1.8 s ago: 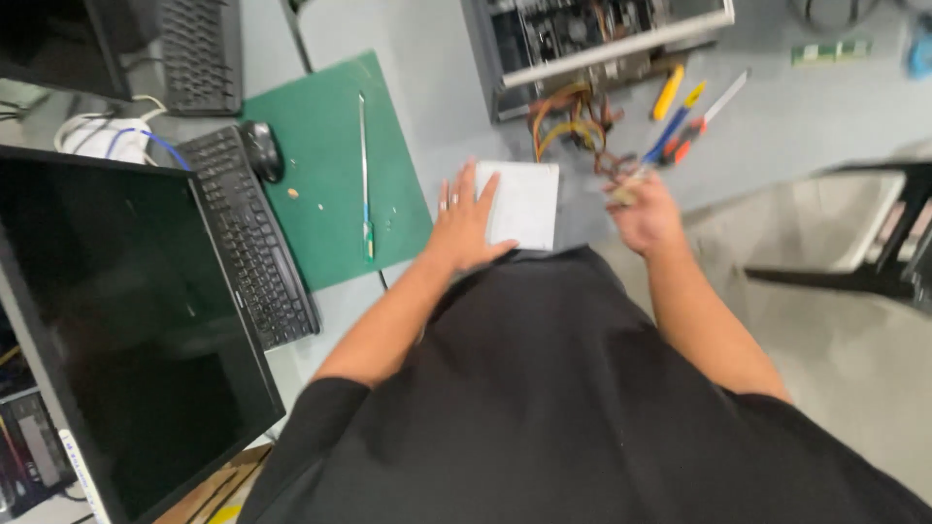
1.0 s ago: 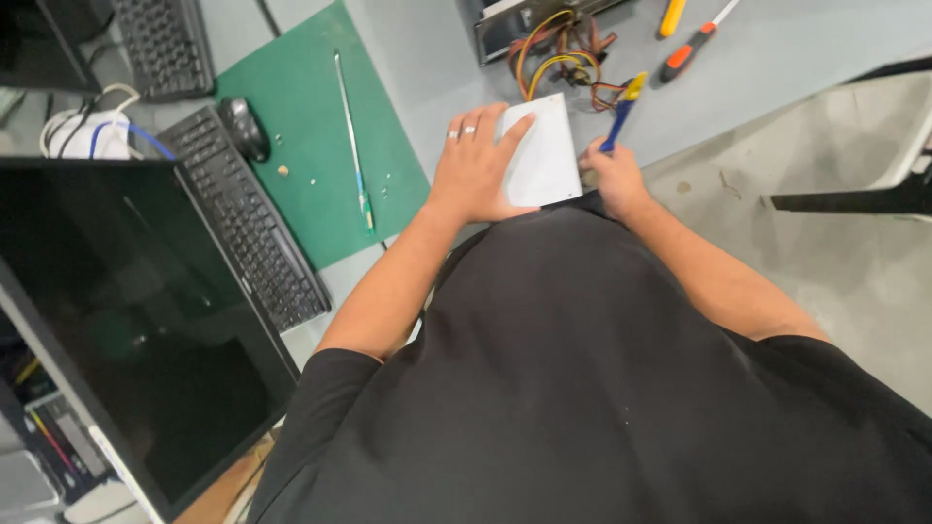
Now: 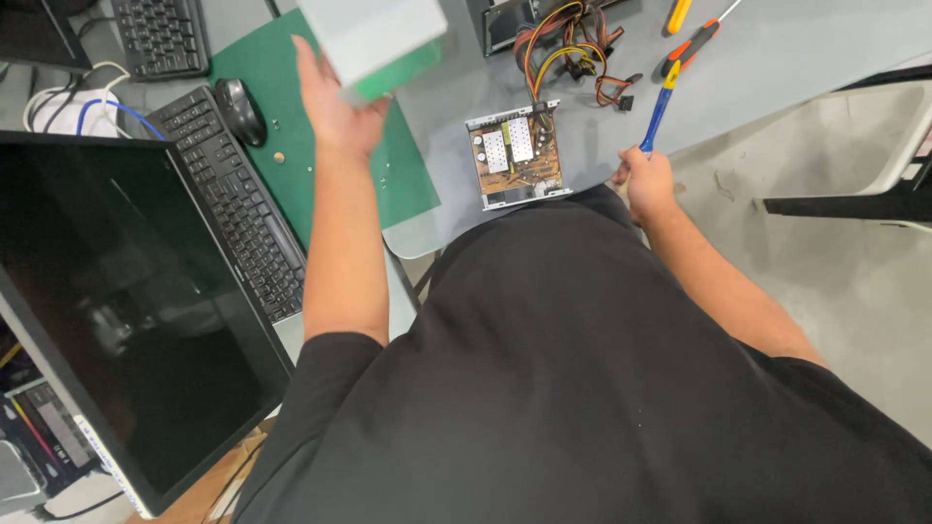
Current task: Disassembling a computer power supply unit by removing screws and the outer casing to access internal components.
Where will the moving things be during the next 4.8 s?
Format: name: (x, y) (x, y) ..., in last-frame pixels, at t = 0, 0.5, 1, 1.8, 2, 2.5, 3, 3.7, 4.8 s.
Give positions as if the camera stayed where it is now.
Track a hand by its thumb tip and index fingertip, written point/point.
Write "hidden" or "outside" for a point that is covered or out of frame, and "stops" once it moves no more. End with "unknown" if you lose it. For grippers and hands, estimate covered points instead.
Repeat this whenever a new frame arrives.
grey metal power supply cover: (376, 35) (418, 18) (413, 9) (391, 79) (385, 52) (326, 105) stops
power supply unit with circuit board and cables: (517, 157) (517, 157) (517, 157) (517, 157) (517, 157) (432, 190) (405, 224) (389, 231) (403, 235)
blue and yellow paintbrush: (657, 119) (670, 128) (635, 129) (596, 163) (595, 170) (575, 157) (528, 148) (515, 141) (516, 169)
left hand: (296, 40)/(346, 16) (400, 111)/(402, 109) (415, 60)/(416, 55) (454, 131)/(441, 113) (417, 86)/(429, 80) (474, 150)/(455, 121) (505, 218)/(465, 124) (504, 200)/(461, 121) (491, 191)/(484, 151)
right hand: (624, 152)/(627, 165) (637, 145)/(633, 171) (614, 129)/(597, 161) (569, 153)/(560, 149) (566, 158)/(558, 155) (563, 153)/(558, 137) (513, 153)/(511, 145) (501, 147)/(500, 140) (504, 177)/(506, 168)

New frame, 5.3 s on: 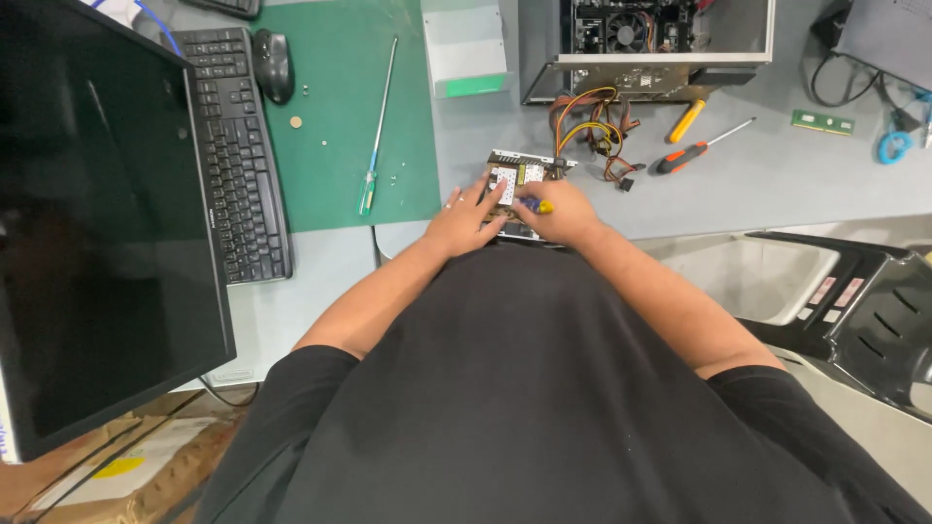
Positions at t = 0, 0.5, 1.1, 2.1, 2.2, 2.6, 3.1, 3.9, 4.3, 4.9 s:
blue and yellow paintbrush: (532, 204) (537, 203) (530, 208) (525, 205) (531, 205) (528, 202) (526, 205) (532, 208) (565, 199) (575, 206)
right hand: (516, 206)/(516, 195) (522, 201)/(523, 192) (515, 210)/(517, 204) (521, 204)/(520, 205) (525, 202)/(528, 204) (526, 199)/(525, 196) (525, 200)/(522, 197) (529, 207)/(526, 205) (565, 189)/(565, 197) (572, 200)/(570, 199)

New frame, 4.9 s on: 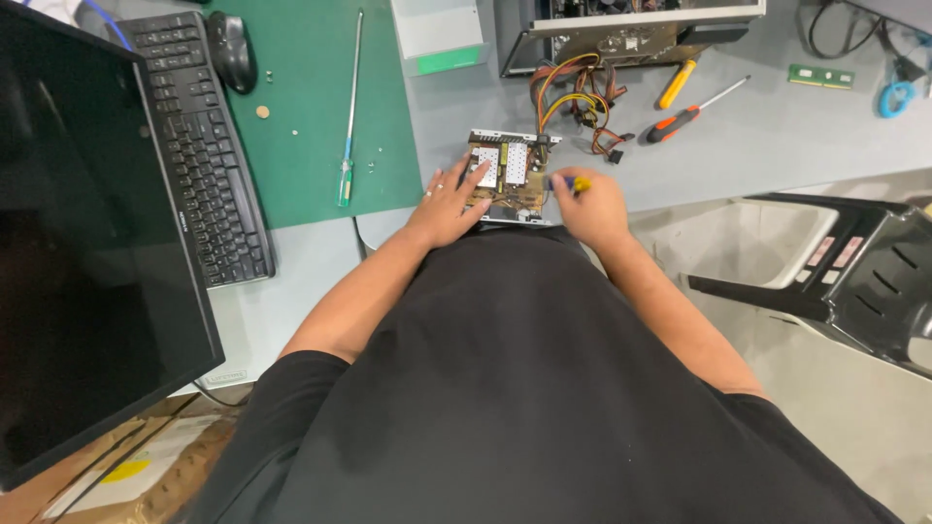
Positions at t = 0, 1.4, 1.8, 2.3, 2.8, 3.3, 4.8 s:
power supply unit with circuit board and cables: (508, 178) (509, 176) (502, 175) (487, 168) stops
blue and yellow paintbrush: (561, 185) (545, 183) (542, 141) (540, 153) (532, 158) (533, 157) (562, 131)
left hand: (490, 201)/(489, 162) (493, 180)/(487, 148) (468, 134)/(480, 138) (485, 141)/(494, 121) (468, 140)/(476, 133) (461, 145)/(476, 133) (451, 146)/(473, 136)
right hand: (557, 178)/(555, 177) (544, 172)/(542, 173) (541, 135)/(539, 136) (538, 148)/(534, 149) (524, 157)/(520, 147) (527, 154)/(525, 155) (568, 118)/(552, 130)

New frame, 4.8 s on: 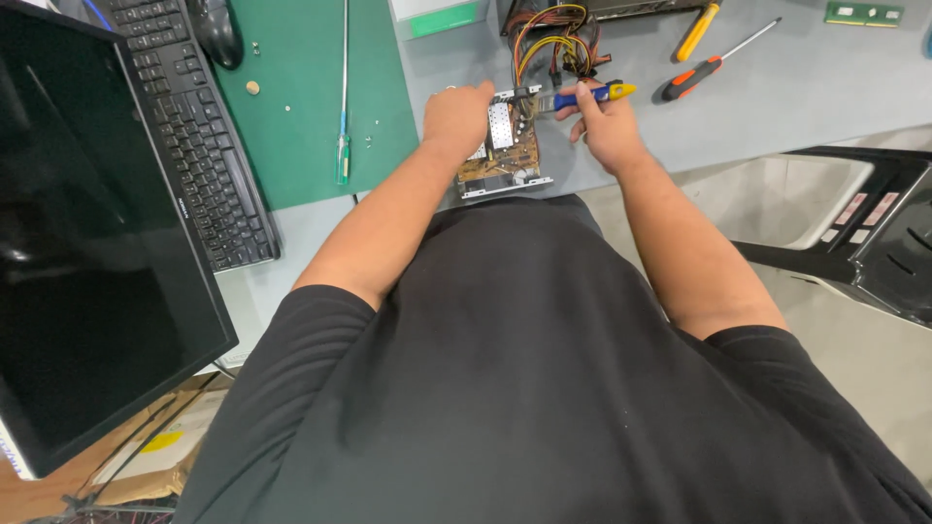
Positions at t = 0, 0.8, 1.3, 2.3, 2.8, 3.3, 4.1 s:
blue and yellow paintbrush: (574, 99) (557, 96) (563, 101) (573, 150) (574, 144) (585, 145) (539, 137)
left hand: (456, 120)/(479, 107) (457, 120)/(480, 109) (455, 121)/(480, 106) (462, 115)/(478, 104) (474, 109)/(484, 104) (479, 120)/(496, 85) (496, 166)/(479, 100)
right hand: (581, 85)/(563, 97) (551, 91)/(545, 95) (557, 96)/(551, 97) (577, 138)/(563, 147) (578, 131)/(567, 140) (591, 134)/(576, 142) (535, 142)/(524, 143)

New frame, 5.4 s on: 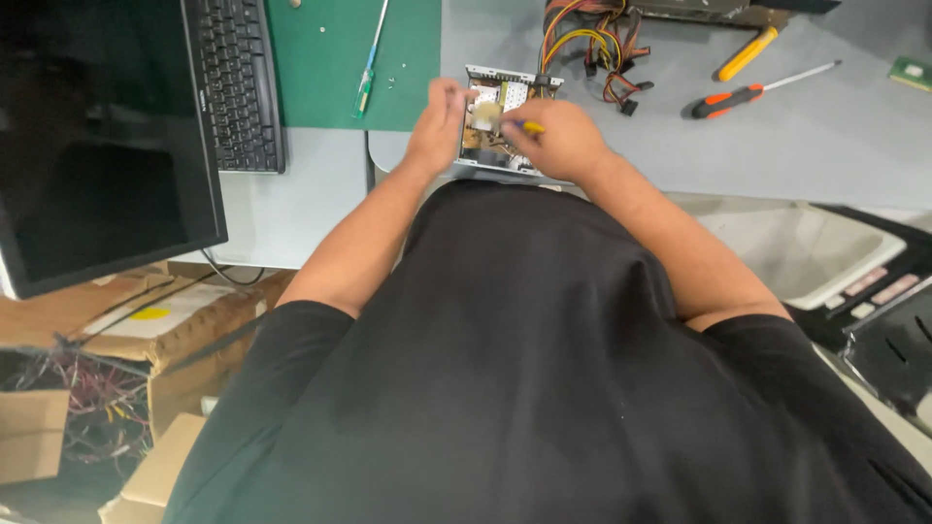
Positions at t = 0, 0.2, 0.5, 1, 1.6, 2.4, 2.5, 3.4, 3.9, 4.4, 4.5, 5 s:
power supply unit with circuit board and cables: (507, 121) (494, 124) (488, 122) (482, 121) (480, 115) (485, 113) (484, 114) (487, 119) (488, 118) (497, 117) (498, 114) (512, 115)
blue and yellow paintbrush: (511, 122) (508, 106) (498, 113) (476, 139) (451, 132) (449, 132) (449, 113) (500, 118) (497, 112) (514, 109) (527, 113) (559, 143)
left hand: (459, 94)/(460, 92) (448, 92)/(451, 64) (440, 94)/(442, 56) (438, 100)/(449, 69) (444, 149)/(431, 93) (447, 151)/(439, 100) (447, 152)/(436, 100) (447, 149)/(445, 109) (447, 147)/(458, 121) (455, 140)/(463, 102) (457, 141)/(466, 109) (464, 138)/(478, 138)
right hand: (506, 127)/(503, 125) (505, 109)/(498, 103) (490, 120)/(485, 113) (471, 136)/(470, 138) (445, 137)/(441, 127) (437, 132)/(440, 130) (438, 115)/(439, 107) (488, 108)/(497, 131) (490, 95)/(482, 115) (521, 85)/(502, 105) (527, 93)/(515, 114) (579, 136)/(556, 135)

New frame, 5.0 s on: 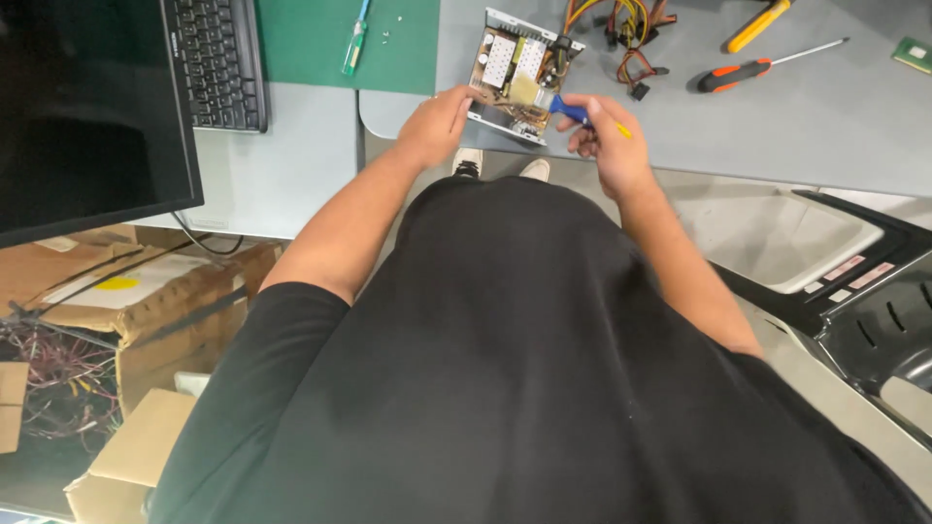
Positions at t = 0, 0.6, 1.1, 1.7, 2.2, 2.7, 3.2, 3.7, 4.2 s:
blue and yellow paintbrush: (568, 109) (592, 120) (755, 128) (806, 99) (806, 99) (806, 99) hidden hidden hidden
orange and black screwdriver: (760, 67) (760, 67) (760, 67) (760, 67) (755, 84) (656, 151) (525, 215) stops
left hand: (468, 100)/(482, 101) (475, 101)/(484, 101) (491, 129)/(504, 100) (503, 133)/(509, 104) (492, 135)/(501, 109) (505, 133)/(511, 114) (517, 131)/(544, 108) (515, 133)/(539, 122) (523, 139)/(540, 126)
right hand: (591, 102)/(566, 101) (601, 109)/(586, 118) (795, 122)/(759, 121) (745, 91)/(764, 77) (735, 86)/(744, 83) (646, 173)/(645, 168) (519, 235)/(518, 230) (515, 236)/(511, 239) (518, 239)/(512, 244)

